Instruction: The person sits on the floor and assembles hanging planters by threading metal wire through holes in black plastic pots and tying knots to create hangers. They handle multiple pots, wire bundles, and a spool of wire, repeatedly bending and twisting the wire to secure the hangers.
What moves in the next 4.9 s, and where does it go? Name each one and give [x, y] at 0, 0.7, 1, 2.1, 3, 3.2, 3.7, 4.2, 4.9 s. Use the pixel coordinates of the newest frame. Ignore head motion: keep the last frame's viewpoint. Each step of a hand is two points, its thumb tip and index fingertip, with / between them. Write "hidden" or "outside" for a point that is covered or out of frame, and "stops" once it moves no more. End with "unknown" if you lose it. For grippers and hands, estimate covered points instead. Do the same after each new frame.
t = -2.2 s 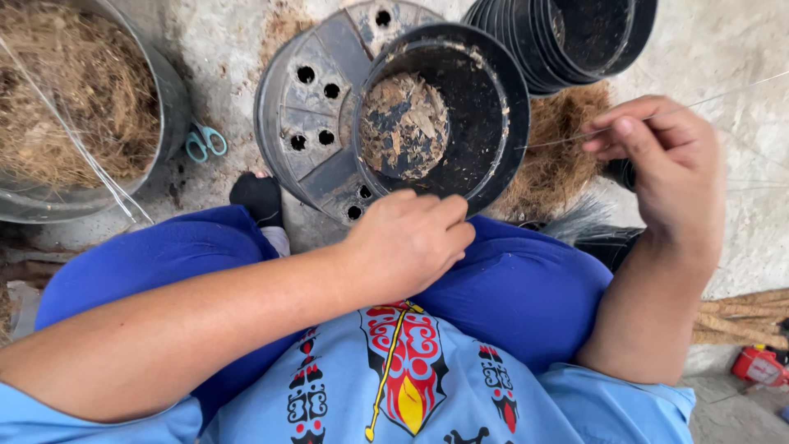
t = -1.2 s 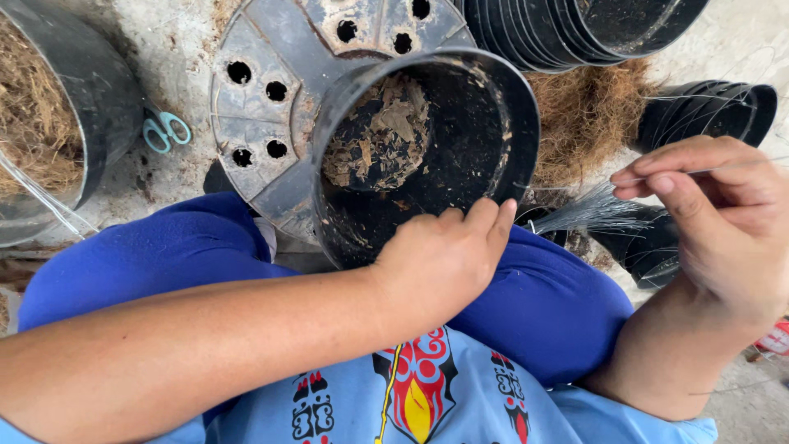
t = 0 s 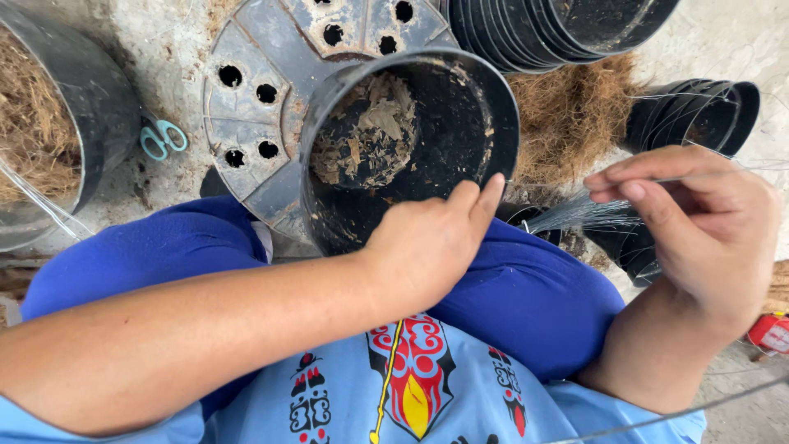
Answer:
black plastic pot with dried leaf debris: [409, 150] [422, 172] [383, 230] stops
three-strand wire hanger with loop: [697, 176] outside outside hidden hidden hidden hidden hidden hidden
left hand: [455, 239]/[490, 176] [493, 311]/[541, 236] outside unknown
right hand: [626, 185]/[618, 171] outside outside [602, 424]/[580, 405] outside [515, 137]/[511, 100] [520, 86]/[510, 72] [410, 51]/[407, 28] [373, 43]/[375, 3]

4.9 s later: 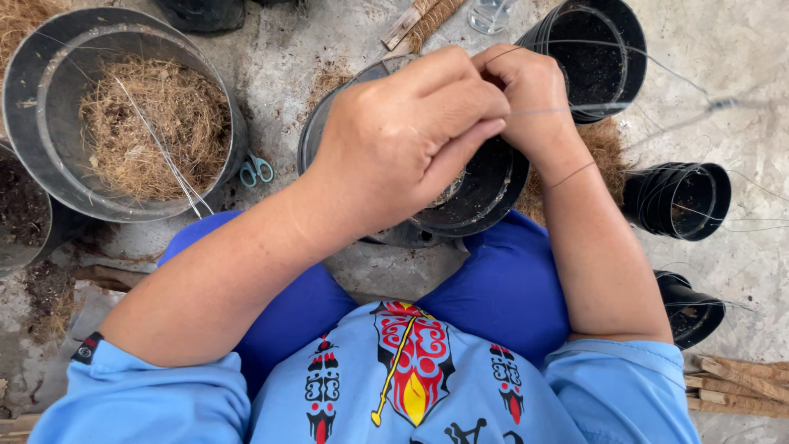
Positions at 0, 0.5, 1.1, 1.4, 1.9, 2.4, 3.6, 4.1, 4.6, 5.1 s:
black plastic pot with dried leaf debris: [459, 166] [459, 166] [459, 166] [459, 166] [459, 166] [459, 166] [445, 169] [433, 184] [433, 185] [443, 171]
three-strand wire hanger with loop: [604, 107] [599, 89] [600, 86] [600, 81] [592, 66] [642, 59] [648, 20] [589, 4] [526, 31] [603, 18]
left hand: [491, 129]/[491, 121] [483, 125]/[488, 109] [485, 112]/[487, 100] [492, 116]/[495, 104] [502, 129]/[508, 113] [489, 165]/[485, 126] [434, 105]/[441, 97] [427, 124]/[434, 116] [426, 125]/[433, 114] [430, 108]/[439, 95]
right hand: [470, 89]/[472, 75] [472, 77]/[477, 67] [480, 78]/[483, 68] [479, 79]/[480, 73] [451, 126]/[442, 113] [459, 97]/[475, 85] [487, 74]/[482, 69] [468, 96]/[461, 93] [458, 110]/[451, 104] [465, 96]/[463, 88]

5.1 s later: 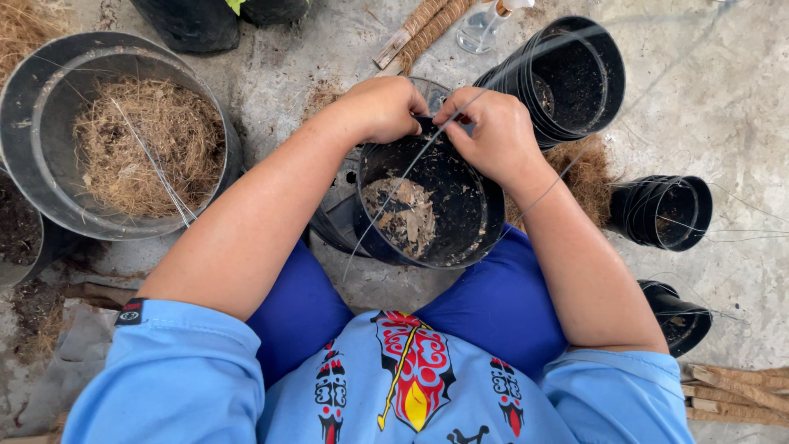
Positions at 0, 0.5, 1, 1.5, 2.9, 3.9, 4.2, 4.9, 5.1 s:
black plastic pot with dried leaf debris: [429, 195] [429, 191] [434, 181] stops
three-strand wire hanger with loop: [573, 55] [598, 106] [604, 126] [606, 142] [496, 121] [569, 138] [564, 147] [603, 125] [611, 119]
left hand: [416, 134]/[425, 122] [424, 124]/[424, 117] [436, 103]/[438, 108] [444, 94]/[445, 103] [447, 97]/[453, 96] [442, 106]/[446, 97] stops
right hand: [448, 126]/[446, 118] [453, 122]/[453, 119] [456, 109]/[456, 108] [455, 111]/[455, 111] [458, 116]/[462, 104] [450, 119]/[463, 118] [448, 115]/[455, 111] [451, 108]/[456, 103] [452, 106]/[457, 100]

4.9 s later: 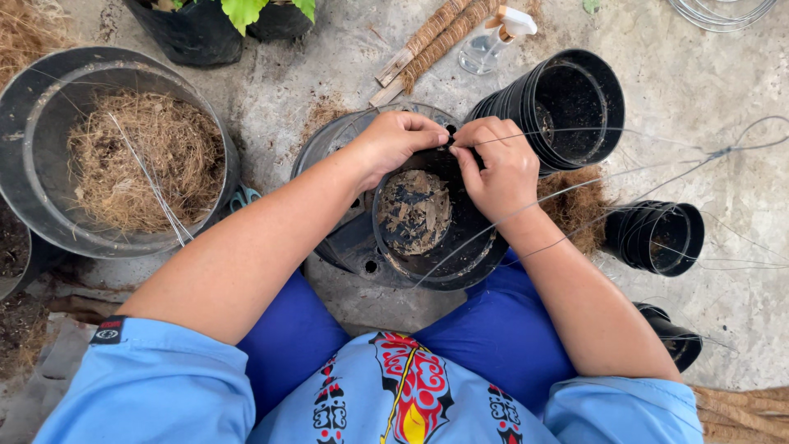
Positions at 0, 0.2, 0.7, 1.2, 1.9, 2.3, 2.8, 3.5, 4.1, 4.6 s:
three-strand wire hanger with loop: [610, 174] [618, 169] [615, 142] [608, 104] [605, 98] [605, 96] [584, 106] [588, 114] [582, 107] [569, 152]
right hand: [457, 149]/[462, 145] [458, 147]/[463, 142] [458, 142]/[464, 138] [458, 134]/[463, 130] [461, 134]/[464, 132] [460, 131]/[466, 130] [463, 130]/[468, 132] [458, 132]/[465, 129] [456, 133]/[458, 131] [459, 136]/[464, 135]

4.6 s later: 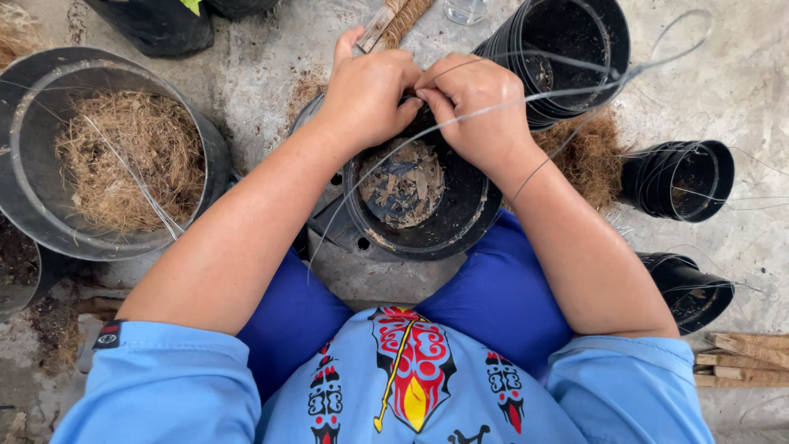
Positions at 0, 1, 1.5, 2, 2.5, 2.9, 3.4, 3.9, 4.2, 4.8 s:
black plastic pot with dried leaf debris: [423, 178] [424, 166] [416, 161] [419, 179] [419, 179] [423, 173] [423, 150] [427, 145] stops
three-strand wire hanger with loop: [549, 94] [518, 124] [464, 106] [476, 98] [536, 115] [522, 131] [467, 115] [454, 108] [454, 109] [473, 112]
left hand: [413, 102]/[415, 93] [393, 104]/[390, 101] [360, 117]/[356, 110] [376, 160]/[362, 133] [371, 212]/[348, 204] [401, 267]/[399, 260] [402, 227]/[400, 226] [402, 217]/[400, 219] stops
right hand: [423, 91]/[428, 90] [497, 202]/[514, 200] [421, 295]/[384, 292] [413, 244]/[404, 238] [412, 219]/[410, 214] [414, 229]/[410, 222] [432, 195]/[434, 197] [431, 191]/[433, 193] [429, 192]/[432, 196] [433, 201]/[434, 204]

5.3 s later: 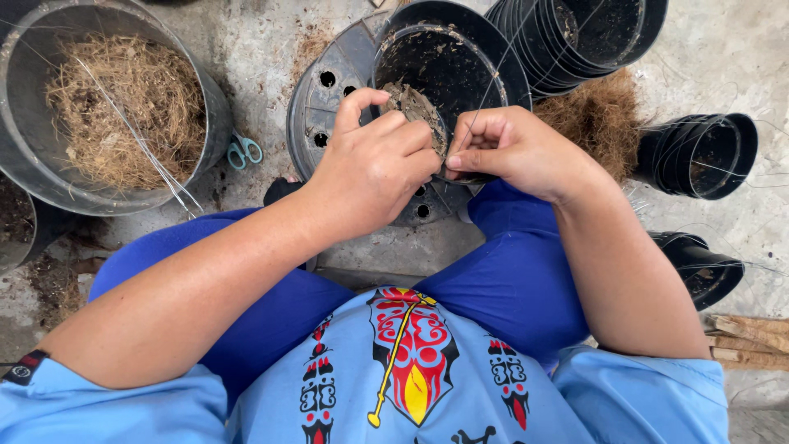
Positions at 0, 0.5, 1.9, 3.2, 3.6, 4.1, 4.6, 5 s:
black plastic pot with dried leaf debris: [449, 92] [451, 92] [455, 112] [461, 110] [461, 103] [415, 78] stops
three-strand wire hanger with loop: [508, 49] [515, 51] [594, 69] [606, 36] [604, 52] [437, 28] [442, 32] [443, 31]
left hand: [424, 171]/[421, 175] [435, 180]/[435, 180] [444, 202]/[465, 195] [446, 197]/[466, 201] [440, 188]/[457, 197] [403, 135]/[419, 126] [409, 141]/[420, 130] [416, 144]/[417, 137]
right hand: [454, 162]/[455, 165] [457, 169]/[461, 170] [549, 97]/[552, 93] [621, 5]/outside [655, 6]/outside [468, 151]/[454, 148] [444, 158]/[426, 149] [431, 162]/[424, 155]

